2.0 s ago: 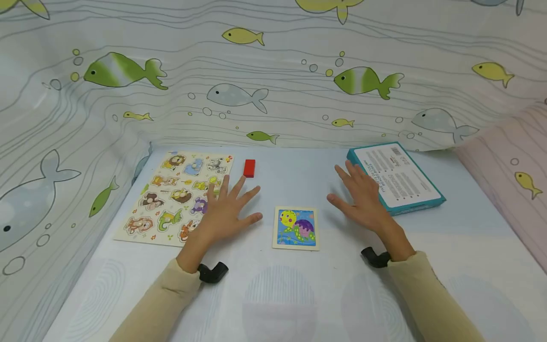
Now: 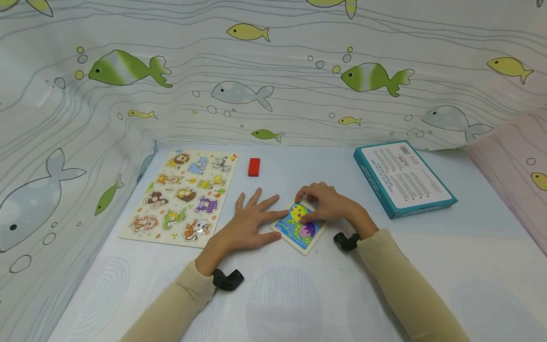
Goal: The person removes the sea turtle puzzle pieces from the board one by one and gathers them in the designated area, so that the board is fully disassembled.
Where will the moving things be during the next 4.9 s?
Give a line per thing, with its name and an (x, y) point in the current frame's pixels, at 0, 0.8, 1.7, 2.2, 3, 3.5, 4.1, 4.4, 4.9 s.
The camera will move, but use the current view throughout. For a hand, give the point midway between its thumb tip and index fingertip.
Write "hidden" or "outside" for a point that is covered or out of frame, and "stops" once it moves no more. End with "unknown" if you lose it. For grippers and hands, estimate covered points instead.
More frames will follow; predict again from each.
blue and yellow turtle face corner piece: (298, 210) (298, 210) (298, 208) (298, 207) (307, 182) (307, 178) (303, 171) (301, 166) (297, 164)
right hand: (294, 213) (293, 215) (293, 211) (291, 208) (304, 180) (302, 180) (299, 171) (297, 166) (295, 164)

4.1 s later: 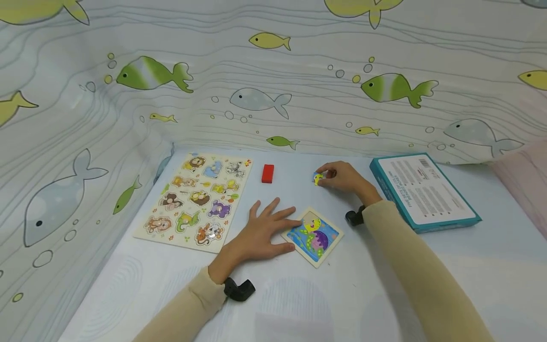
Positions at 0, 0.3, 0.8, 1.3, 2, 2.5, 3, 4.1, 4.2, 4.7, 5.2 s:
yellow and blue turtle head edge piece: (319, 225) (319, 225) (319, 225) (319, 225) (319, 225) (316, 220) (315, 221) (317, 219) (317, 219) (318, 215) (333, 197)
right hand: (314, 178) (312, 173) (309, 171) (315, 191) (314, 212) (309, 219) (308, 221) (310, 222) (309, 221) (311, 216) (329, 198)

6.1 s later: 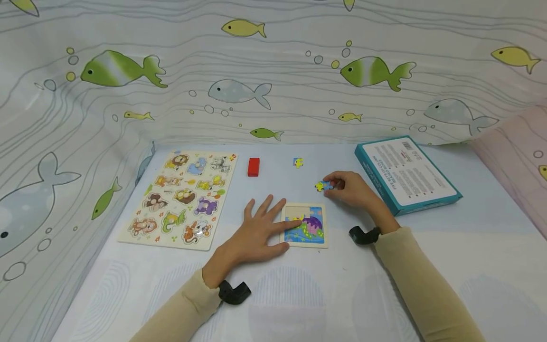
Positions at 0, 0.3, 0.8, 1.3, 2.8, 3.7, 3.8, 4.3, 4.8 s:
yellow and blue turtle head edge piece: (323, 186) (322, 184) (318, 173) (317, 164) (314, 163) (309, 161) stops
right hand: (320, 187) (319, 186) (315, 173) (314, 164) (311, 163) (320, 187) (320, 193) (310, 212) (310, 219)

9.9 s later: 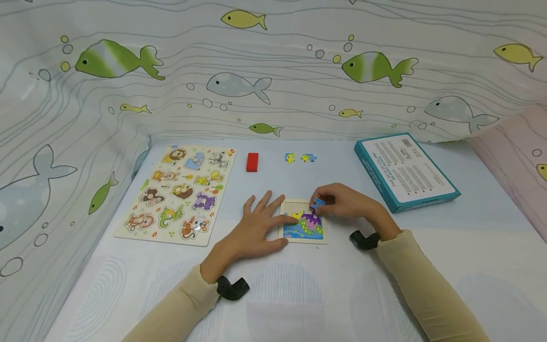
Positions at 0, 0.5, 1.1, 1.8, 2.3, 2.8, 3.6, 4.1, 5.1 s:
blue and purple corner piece: (317, 204) (322, 190) (328, 173) (337, 163) (329, 159) stops
right hand: (309, 211) (315, 196) (325, 178) (334, 164) (328, 159) (327, 156) (324, 159) (323, 159) (300, 193)

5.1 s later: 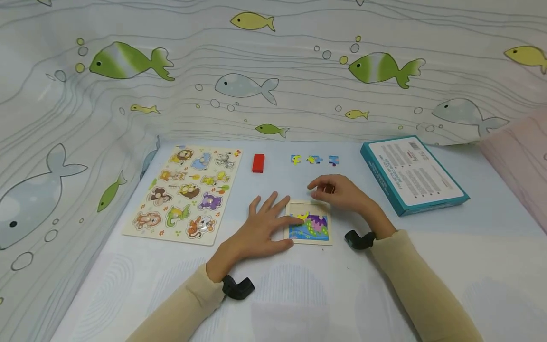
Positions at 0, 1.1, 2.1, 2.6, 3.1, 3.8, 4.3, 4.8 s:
blue edge piece with yellow tab: hidden (298, 221) (299, 220) (297, 218) (307, 198) (302, 179) (299, 177) (298, 174)
left hand: (293, 233) (289, 220) stops
right hand: (306, 194) (297, 220) (298, 221) (294, 218) (304, 200) (299, 180) (295, 178) (295, 176)

